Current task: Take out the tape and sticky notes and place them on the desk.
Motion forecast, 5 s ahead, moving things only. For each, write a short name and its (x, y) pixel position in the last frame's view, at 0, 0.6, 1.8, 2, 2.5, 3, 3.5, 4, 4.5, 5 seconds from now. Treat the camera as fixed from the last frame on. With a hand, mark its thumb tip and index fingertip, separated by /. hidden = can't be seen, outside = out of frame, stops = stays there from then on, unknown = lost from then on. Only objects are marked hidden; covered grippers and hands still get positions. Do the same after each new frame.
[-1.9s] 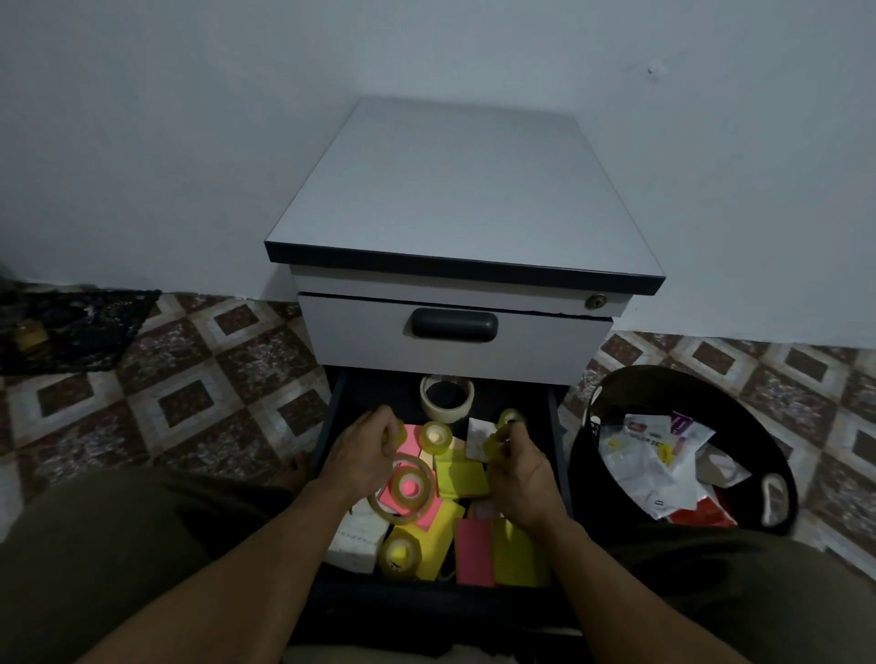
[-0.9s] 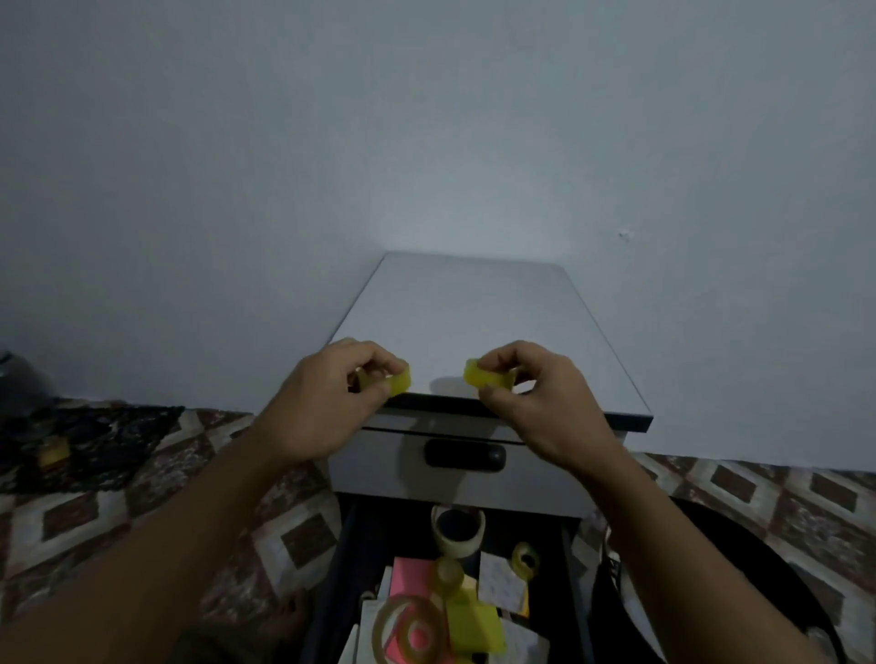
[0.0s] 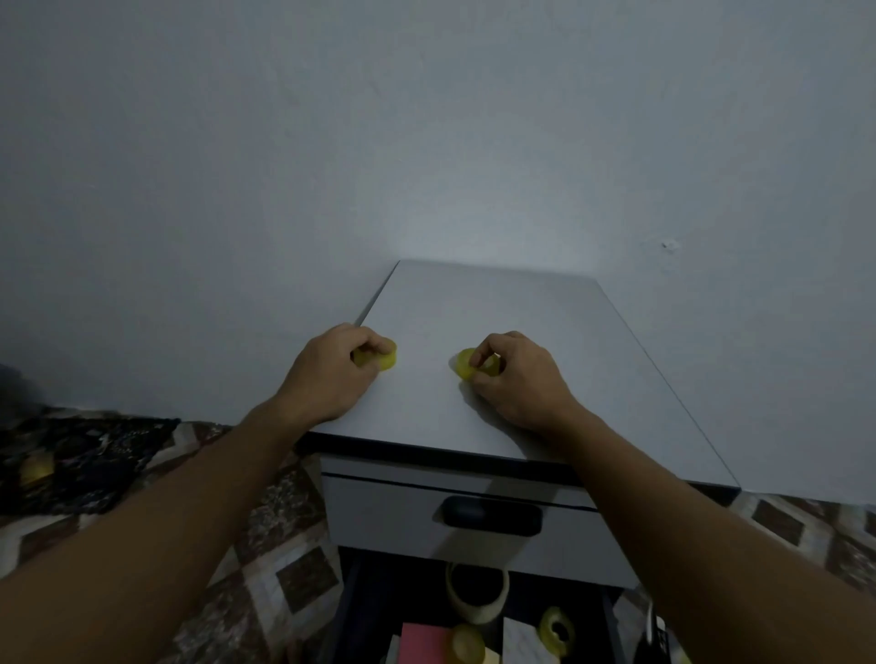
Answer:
stack of small yellow tape rolls: (467, 643) (467, 643) (464, 645) (465, 645) (433, 645) outside outside outside outside outside
small yellow tape roll: (557, 630) (557, 630) (555, 625) (554, 625) (546, 640) outside outside outside outside outside
left hand: (385, 357)/(390, 349) (362, 362)/(367, 326) outside/(467, 627) outside/(467, 622) outside/(442, 630) outside outside outside/(420, 660) outside/(416, 655) outside/(426, 663)
right hand: (470, 371)/(475, 367) (481, 369)/(489, 349) (540, 661)/(540, 625) outside/(539, 640) outside outside outside outside outside outside

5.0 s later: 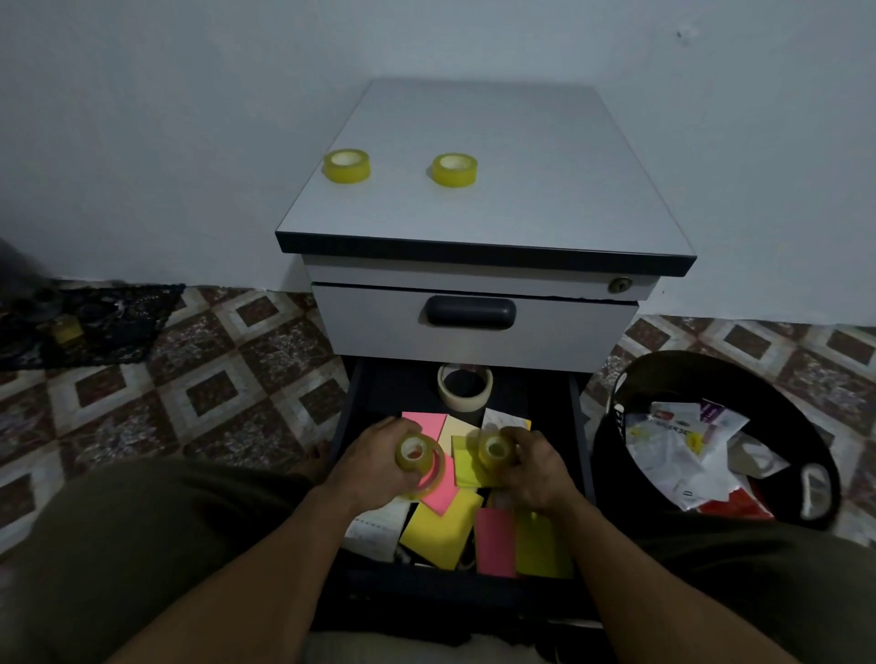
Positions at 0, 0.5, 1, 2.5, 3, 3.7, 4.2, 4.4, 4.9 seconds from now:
stack of small yellow tape rolls: (415, 453) (415, 457) (420, 441) (339, 187) stops
small yellow tape roll: (497, 450) (499, 452) (493, 445) (457, 182) stops
small yellow tape roll: (489, 468) (492, 467) (488, 461) (452, 204) stops
large thin clear tape roll: (418, 467) (418, 467) (418, 467) (418, 467) (418, 467) (417, 465) (420, 465) (417, 455) (420, 436)
wide cream masking tape roll: (465, 386) (465, 386) (465, 386) (465, 386) (465, 386) (465, 386) (465, 386) (464, 388) (491, 403)
left hand: (420, 476)/(422, 433) (417, 482)/(423, 439) (425, 466)/(429, 419) (355, 209)/(334, 160) (330, 222)/(326, 220) (439, 497)/(418, 419) (434, 500)/(423, 424) (427, 488)/(424, 424) (441, 473)/(411, 393)
right hand: (491, 482)/(495, 442) (490, 471)/(496, 450) (483, 473)/(489, 434) (435, 200)/(463, 181) (504, 233)/(501, 235) (472, 427)/(477, 390) (468, 416)/(466, 400) (466, 420)/(465, 403) (515, 420)/(508, 414)

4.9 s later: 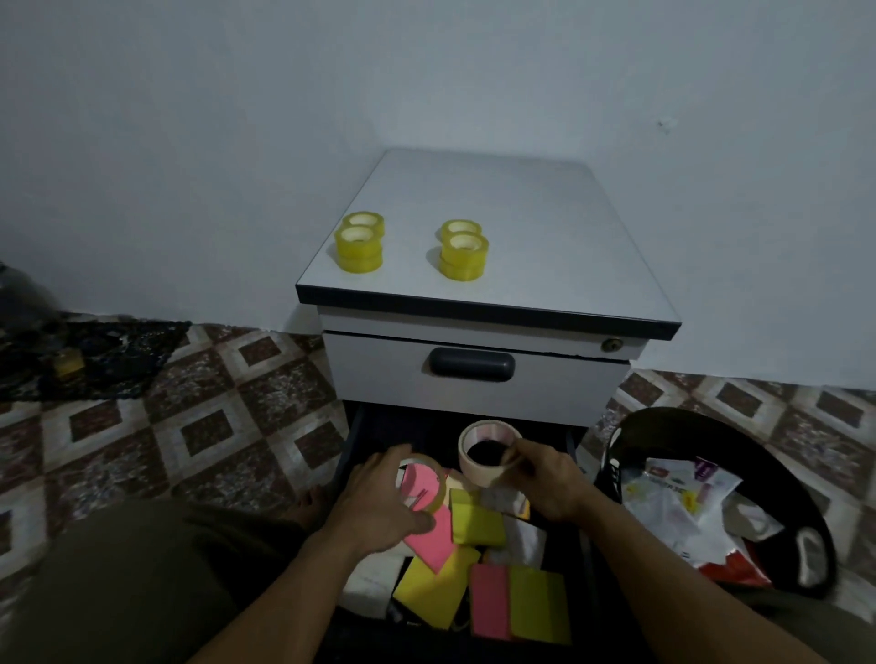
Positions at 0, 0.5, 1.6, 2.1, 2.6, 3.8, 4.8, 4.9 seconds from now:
large thin clear tape roll: (418, 485) (408, 459) (373, 173) (391, 202) stops
wide cream masking tape roll: (489, 453) (494, 470) (478, 172) (457, 198) stops
multicolour sticky note stack with white patterned backing: (506, 500) (506, 500) (506, 500) (506, 500) (506, 500) (506, 500) (491, 499) (488, 504)
left hand: (438, 524)/(411, 440) (425, 503)/(407, 409) (395, 187)/(369, 151) (406, 219)/(389, 181) (400, 179)/(381, 157) (418, 476)/(412, 445) (400, 563)/(402, 505) (398, 557)/(403, 505)
right hand: (512, 472)/(505, 466) (517, 500)/(522, 486) (493, 182)/(501, 179) (468, 201)/(473, 201) (471, 181)/(475, 173) (511, 479)/(508, 457) (483, 524)/(503, 467) (481, 530)/(497, 475)

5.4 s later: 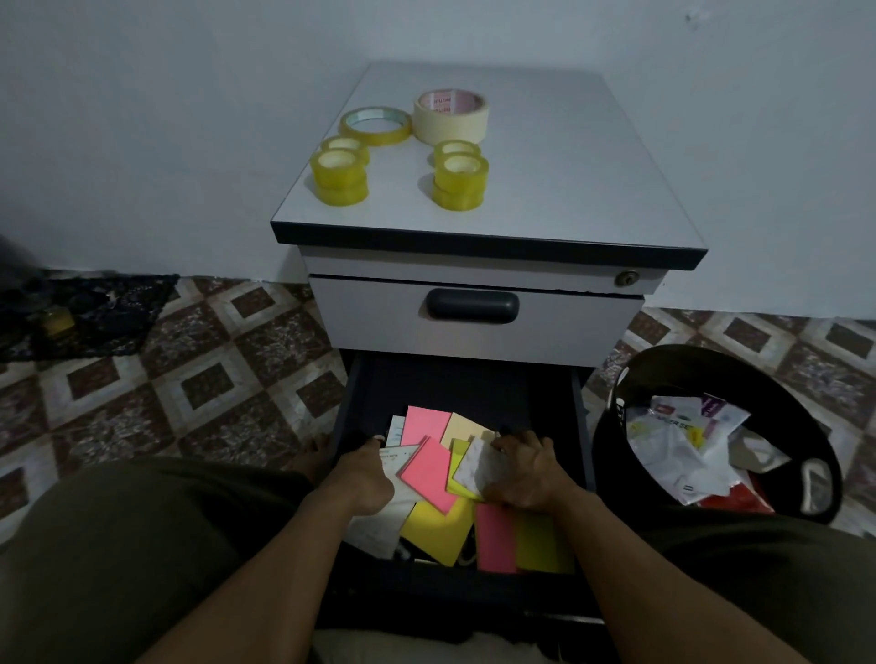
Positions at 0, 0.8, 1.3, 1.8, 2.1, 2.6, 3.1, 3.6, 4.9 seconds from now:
peach and pink sticky note pads: (464, 429) (464, 429) (464, 429) (464, 429) (464, 429) (464, 429) (464, 429) (464, 429) (434, 424)
multicolour sticky note stack with white patterned backing: (479, 467) (450, 491) (448, 496) (446, 483) (443, 489) (440, 491) (450, 502) (470, 485) (499, 442)
white-backed sticky note pads: (378, 530) (378, 530) (378, 530) (378, 530) (378, 530) (384, 515) (389, 505) (399, 494) (384, 506)
left hand: (384, 486)/(388, 441) (394, 505)/(424, 452) (400, 511)/(410, 468) (388, 489)/(398, 495) (385, 477)/(393, 487) (374, 484)/(389, 491) (377, 474)/(397, 470) (392, 453)/(393, 424) (405, 423)/(415, 405)
right hand: (478, 481)/(494, 437) (460, 491)/(465, 452) (445, 507)/(465, 448) (423, 510)/(469, 449) (433, 522)/(455, 449) (434, 527)/(449, 453) (450, 496)/(446, 467) (471, 473)/(468, 454) (510, 441)/(506, 430)

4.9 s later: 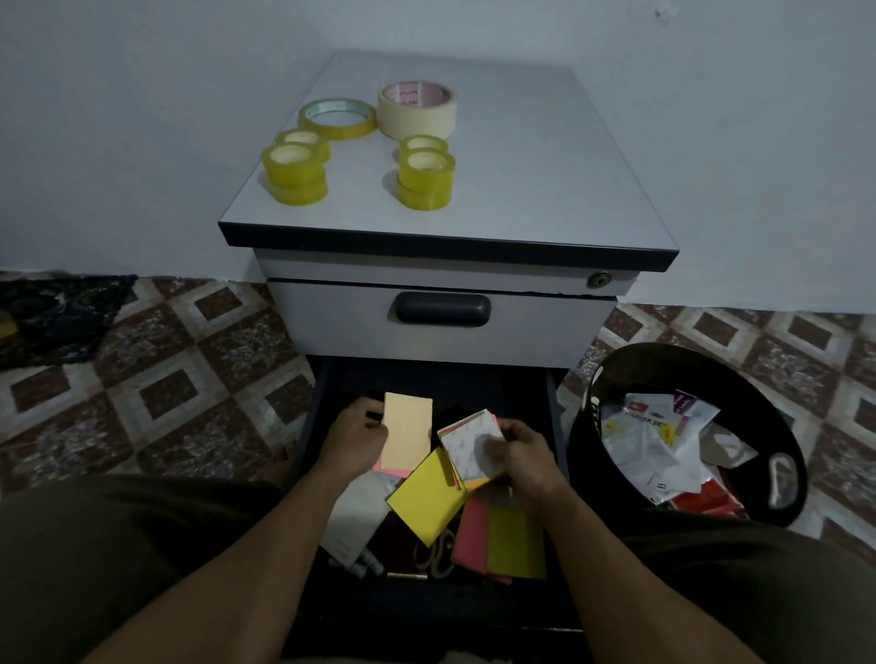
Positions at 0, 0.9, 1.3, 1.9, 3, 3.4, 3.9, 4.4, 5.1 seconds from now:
peach and pink sticky note pads: (405, 433) (385, 443) (378, 443) (465, 271) (525, 191) (522, 191) (513, 186) stops
multicolour sticky note stack with white patterned backing: (474, 448) (469, 453) (487, 447) (633, 286) (618, 190) (602, 187) stops
left hand: (377, 431)/(387, 412) (368, 452)/(366, 402) (360, 451)/(362, 390) (433, 282)/(435, 201) (523, 214)/(513, 127) (514, 206)/(508, 149) (496, 204)/(502, 186) (394, 501)/(380, 429) (345, 499)/(369, 439)
right hand: (485, 447)/(481, 435) (489, 456)/(475, 425) (510, 438)/(487, 412) (684, 279)/(660, 211) (626, 215)/(644, 168) (613, 207)/(628, 166) (671, 225)/(658, 224) (501, 511)/(488, 460) (516, 516)/(490, 496)

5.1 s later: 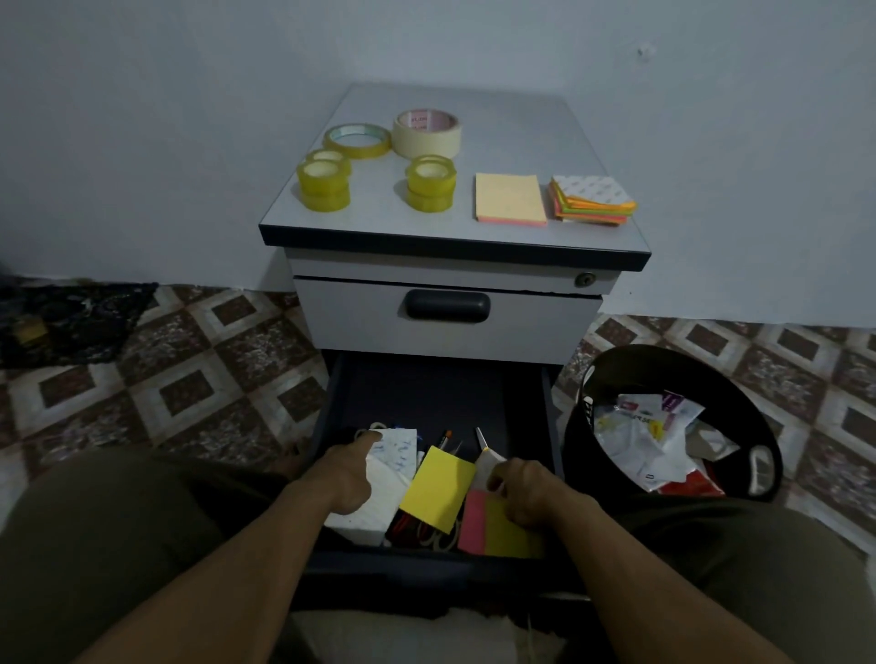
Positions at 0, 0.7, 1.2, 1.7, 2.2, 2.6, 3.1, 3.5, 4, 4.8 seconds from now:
white-backed sticky note pads: (370, 502) (378, 485) (386, 466) (384, 472) (386, 452) (402, 438) (440, 446) (439, 443) (393, 454) (424, 456)
yellow and pink sticky note pads: (505, 527) (485, 513) (489, 504) (486, 487) (481, 468) (483, 471) (484, 467) (483, 467) (482, 468) (473, 453)
yellow sticky note pad: (438, 489) (438, 489) (438, 489) (438, 489) (438, 489) (438, 489) (447, 417) (421, 422) (415, 465) (424, 491)
left hand: (355, 480)/(378, 428) (357, 470)/(374, 430) (363, 457)/(374, 443) (368, 466)/(377, 448) (360, 445)/(375, 425) (379, 440)/(385, 415) (414, 453)/(425, 417) (409, 458)/(424, 415) (375, 460)/(357, 442) (412, 469)/(416, 428)
right hand: (513, 496)/(489, 481) (492, 481)/(491, 476) (506, 483)/(502, 466) (502, 471)/(507, 451) (503, 470)/(500, 454) (509, 473)/(499, 451) (509, 471)/(497, 445) (512, 472)/(498, 446) (508, 470)/(497, 444) (493, 466)/(484, 440)

